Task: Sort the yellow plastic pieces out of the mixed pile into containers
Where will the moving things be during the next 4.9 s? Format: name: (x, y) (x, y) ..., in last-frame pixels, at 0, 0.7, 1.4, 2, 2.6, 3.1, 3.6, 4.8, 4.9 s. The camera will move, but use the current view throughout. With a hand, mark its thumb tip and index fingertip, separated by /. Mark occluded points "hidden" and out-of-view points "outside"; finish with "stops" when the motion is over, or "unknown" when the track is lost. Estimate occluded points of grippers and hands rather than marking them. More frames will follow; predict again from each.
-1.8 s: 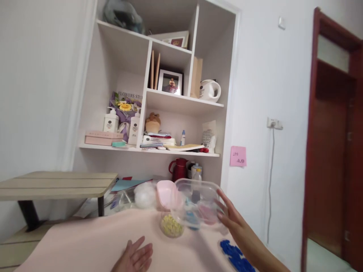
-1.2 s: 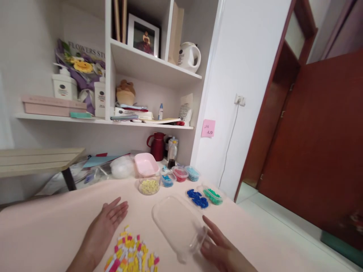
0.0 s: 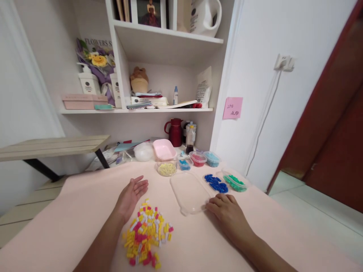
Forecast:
small yellow plastic piece: hidden hidden hidden (171, 232) (173, 241) (188, 197) (181, 192) stops
left hand: (136, 180)/(143, 177) (130, 184)/(133, 180) (133, 193)/(135, 191) stops
right hand: (213, 209)/(207, 212) (217, 213)/(205, 209) (200, 203)/(193, 196) (177, 232)/(167, 227) (178, 241)/(171, 241) (191, 195)/(186, 189) (172, 244)/(163, 245) (175, 252)/(172, 249) (176, 252)/(173, 250)

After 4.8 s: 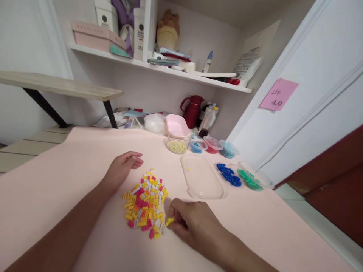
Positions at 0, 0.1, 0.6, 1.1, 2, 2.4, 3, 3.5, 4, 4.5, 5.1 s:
small yellow plastic piece: (171, 220) (171, 221) (175, 206) (192, 181) stops
small yellow plastic piece: hidden hidden (169, 219) (169, 219) (169, 222) (197, 177) (199, 186) (200, 193) stops
small yellow plastic piece: hidden hidden hidden hidden hidden hidden hidden hidden hidden (168, 208) (169, 216)
right hand: (175, 225)/(172, 221) (176, 226)/(173, 222) (178, 209)/(175, 209) (211, 176)/(205, 164) (174, 222)/(169, 225) (204, 182)/(199, 180) (204, 185)/(193, 181) (181, 241)/(173, 251) (177, 239)/(165, 248) (178, 214)/(168, 218) (178, 214)/(171, 217)

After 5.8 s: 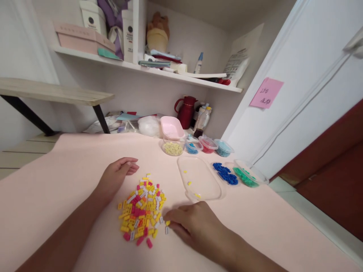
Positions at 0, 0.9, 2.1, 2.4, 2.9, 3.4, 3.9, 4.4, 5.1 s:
small yellow plastic piece: (168, 223) (169, 215) (206, 197) stops
left hand: (133, 162)/(136, 162) (133, 162)/(136, 162) (134, 162)/(137, 162) (134, 162)/(138, 162) (133, 162)/(137, 162) (134, 162)/(138, 161) (104, 187)/(112, 177) (93, 201)/(111, 194) (98, 198)/(115, 195)
right hand: (173, 225)/(164, 225) (178, 218)/(169, 214) (180, 223)/(164, 225) (169, 240)/(151, 231) (166, 242)/(156, 236) (167, 245)/(154, 233) (168, 245)/(157, 230) (164, 252)/(166, 248) (157, 251)/(157, 242)

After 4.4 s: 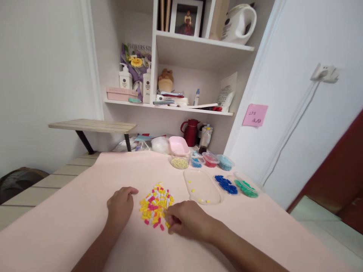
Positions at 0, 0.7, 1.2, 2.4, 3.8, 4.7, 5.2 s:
small yellow plastic piece: hidden (167, 223) (176, 210) (198, 183) (197, 198) stops
small yellow plastic piece: hidden hidden hidden hidden (163, 222) (192, 200) (205, 190)
right hand: (174, 232)/(175, 229) (169, 231)/(169, 226) (178, 213)/(173, 214) (203, 187)/(199, 184) (171, 229)/(163, 227) (193, 193)/(186, 191) (181, 215)/(176, 219)

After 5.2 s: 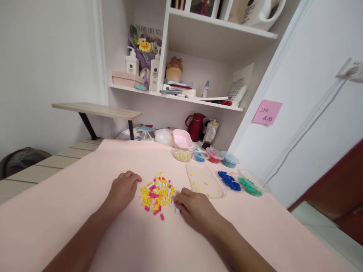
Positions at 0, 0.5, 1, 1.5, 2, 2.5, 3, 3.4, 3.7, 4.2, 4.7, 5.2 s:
small yellow plastic piece: hidden hidden hidden (172, 205) (172, 203) (172, 205) (173, 205) (175, 199) (175, 198) (175, 197) (175, 195) (175, 191)
left hand: (134, 181)/(140, 184) (135, 181)/(141, 183) (134, 182)/(141, 184) (134, 182)/(141, 184) (135, 183)/(141, 183) (134, 188)/(140, 185) (135, 190)/(141, 186) (135, 189)/(142, 186) (136, 190)/(142, 186) (136, 188)/(142, 185) (131, 181)/(140, 182) (123, 190)/(132, 184)
right hand: (182, 204)/(177, 207) (180, 206)/(172, 207) (179, 206)/(171, 205) (180, 206)/(170, 205) (179, 204)/(169, 204) (179, 205)/(170, 203) (179, 203)/(172, 204) (180, 200)/(174, 200) (181, 200)/(175, 199) (181, 198)/(175, 199) (182, 197)/(174, 196) (180, 192)/(175, 192)

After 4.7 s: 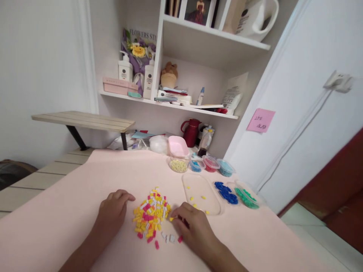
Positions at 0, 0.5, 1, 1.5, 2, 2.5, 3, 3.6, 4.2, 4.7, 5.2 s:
small yellow plastic piece: (171, 219) (171, 216) (209, 192) (207, 199) (205, 208) (205, 208) (205, 208) hidden hidden hidden hidden
small yellow plastic piece: hidden hidden hidden hidden hidden (160, 226) (160, 228) (197, 193) hidden hidden hidden
left hand: (123, 202)/(133, 202) (114, 216)/(125, 206) (106, 223)/(115, 207) stops
right hand: (179, 220)/(171, 219) (177, 215)/(172, 215) (209, 190)/(205, 189) (189, 194)/(181, 190) (167, 228)/(159, 227) (165, 229)/(158, 224) (167, 233)/(159, 229) (199, 197)/(197, 193) (182, 213)/(174, 212) (180, 215)/(171, 205) (178, 221)/(169, 216)

